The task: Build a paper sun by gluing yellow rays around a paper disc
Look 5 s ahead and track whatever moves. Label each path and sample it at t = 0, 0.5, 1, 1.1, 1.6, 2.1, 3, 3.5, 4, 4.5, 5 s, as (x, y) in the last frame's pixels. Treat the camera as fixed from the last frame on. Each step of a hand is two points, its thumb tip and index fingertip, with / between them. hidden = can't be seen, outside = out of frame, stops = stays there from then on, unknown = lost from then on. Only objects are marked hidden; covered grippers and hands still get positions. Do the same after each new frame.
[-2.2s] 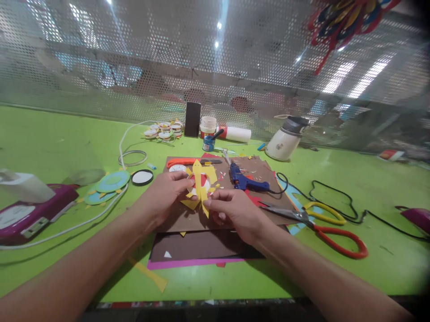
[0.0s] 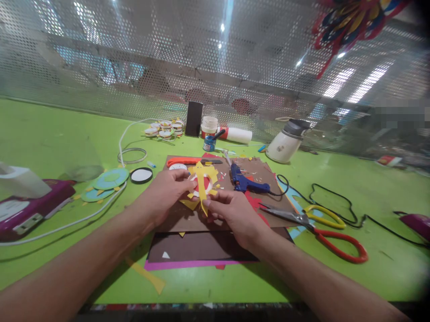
red and white paper disc with yellow rays: (202, 184) (202, 184) (203, 185) (203, 185) (203, 185) (202, 185) (200, 183) (193, 175) (195, 177) stops
blue hot glue gun: (241, 181) (241, 181) (241, 181) (241, 181) (241, 181) (241, 181) (241, 181) (241, 181) (239, 179) (269, 171) (246, 185)
left hand: (208, 186)/(199, 182) (207, 186)/(199, 183) (207, 186)/(200, 182) (207, 186)/(200, 182) (203, 191)/(199, 182) (202, 190)/(199, 181) (201, 188)/(195, 179) (195, 180)/(187, 172) (200, 182)/(189, 175) (200, 181)/(192, 173) (199, 181)/(194, 172)
right hand: (201, 202)/(206, 208) (201, 202)/(207, 213) (202, 202)/(206, 213) (202, 201)/(206, 214) (203, 202)/(204, 214) (206, 209)/(207, 220) (203, 208)/(200, 218) (240, 175)/(237, 186) (252, 190)/(242, 182) (274, 183)/(259, 192) (251, 200)/(253, 211)

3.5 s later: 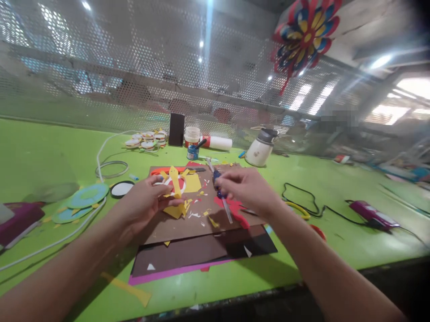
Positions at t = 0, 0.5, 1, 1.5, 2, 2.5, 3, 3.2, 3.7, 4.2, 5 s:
red and white paper disc with yellow rays: (176, 184) (178, 186) (180, 187) (180, 187) (183, 188) (184, 188) (184, 189) (184, 189) (184, 189) (183, 190) (176, 183)
blue hot glue gun: (219, 182) (221, 185) (239, 176) (222, 190) (220, 193) (219, 193) (219, 195) (219, 195) (220, 196) (220, 196) (223, 183)
left hand: (178, 189)/(170, 183) (183, 190)/(172, 185) (183, 189)/(175, 183) (182, 190)/(178, 181) (186, 190)/(181, 185) (185, 191)/(181, 185) (186, 191)/(182, 185) (186, 192)/(182, 185) (188, 192)/(182, 183) (188, 193)/(183, 185) (179, 186)/(171, 178)
right hand: (218, 181)/(217, 191) (233, 194)/(224, 187) (246, 186)/(236, 195) (228, 202)/(231, 212) (225, 206)/(231, 217) (223, 206)/(230, 217) (223, 207)/(230, 218) (223, 206)/(231, 217) (223, 207)/(231, 219) (223, 207)/(229, 218) (224, 192)/(219, 178)

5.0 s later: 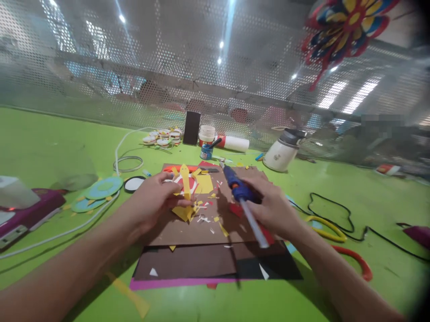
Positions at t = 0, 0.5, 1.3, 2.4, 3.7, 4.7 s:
red and white paper disc with yellow rays: (186, 183) (196, 191) (186, 181) (162, 165) (189, 188) (180, 179)
blue hot glue gun: (238, 187) (225, 195) (221, 197) (216, 193) stops
left hand: (189, 186)/(182, 177) (200, 193)/(193, 188) (189, 185)/(185, 181) (166, 169)/(159, 166) (190, 188)/(186, 184) (183, 181)/(179, 175)
right hand: (239, 198)/(233, 181) (216, 202)/(213, 189) (220, 208)/(216, 208) (187, 201)/(192, 205) (191, 218)/(201, 218) (190, 215)/(203, 222)

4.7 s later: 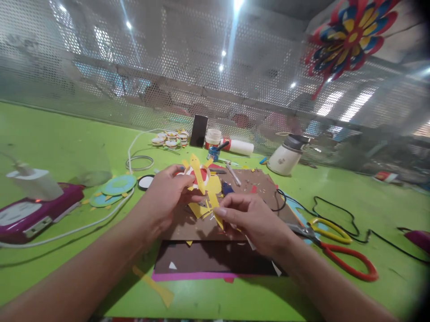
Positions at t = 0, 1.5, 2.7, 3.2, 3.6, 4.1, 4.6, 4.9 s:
red and white paper disc with yellow rays: (198, 176) (211, 185) stops
left hand: (201, 178)/(197, 173) (214, 186)/(208, 182) (213, 187)/(206, 183) (222, 190)/(209, 179) (221, 191)/(209, 178) (220, 192)/(208, 180) (215, 188)/(209, 183) (210, 187)/(203, 187)

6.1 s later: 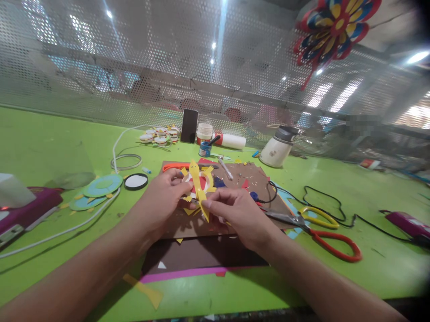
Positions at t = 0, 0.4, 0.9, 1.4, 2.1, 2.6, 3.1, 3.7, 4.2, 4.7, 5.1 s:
left hand: (200, 185)/(194, 181) (202, 184)/(195, 181) (203, 184)/(195, 183) (201, 184)/(195, 183) (210, 191)/(199, 180) (212, 190)/(198, 177) (211, 191)/(196, 179) (205, 190)/(197, 176) (201, 181)/(195, 185) (201, 177)/(204, 184) (201, 179)/(203, 183)

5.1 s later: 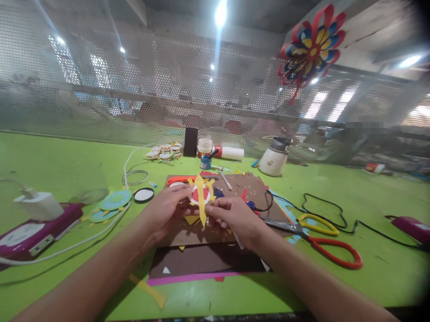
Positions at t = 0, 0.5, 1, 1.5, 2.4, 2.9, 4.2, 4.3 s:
red and white paper disc with yellow rays: (200, 194) (197, 191) (199, 191) (177, 177) (161, 167) (182, 174) (195, 187) (195, 186)
white paper disc with printed text: (176, 184) (176, 184) (176, 184) (173, 185) (169, 187) (212, 167) (201, 182) (200, 181)
left hand: (199, 190)/(202, 193) (195, 188)/(195, 190) (197, 193)/(193, 192) (173, 176)/(173, 174) (159, 168)/(157, 167) (181, 177)/(179, 175) (203, 193)/(200, 185) (204, 193)/(200, 184)
right hand: (204, 209)/(210, 219) (221, 193)/(223, 201) (230, 183)/(230, 192) (236, 176)/(235, 174) (170, 188)/(172, 183) (210, 175)/(212, 159) (202, 198)/(205, 177) (202, 198)/(205, 177)

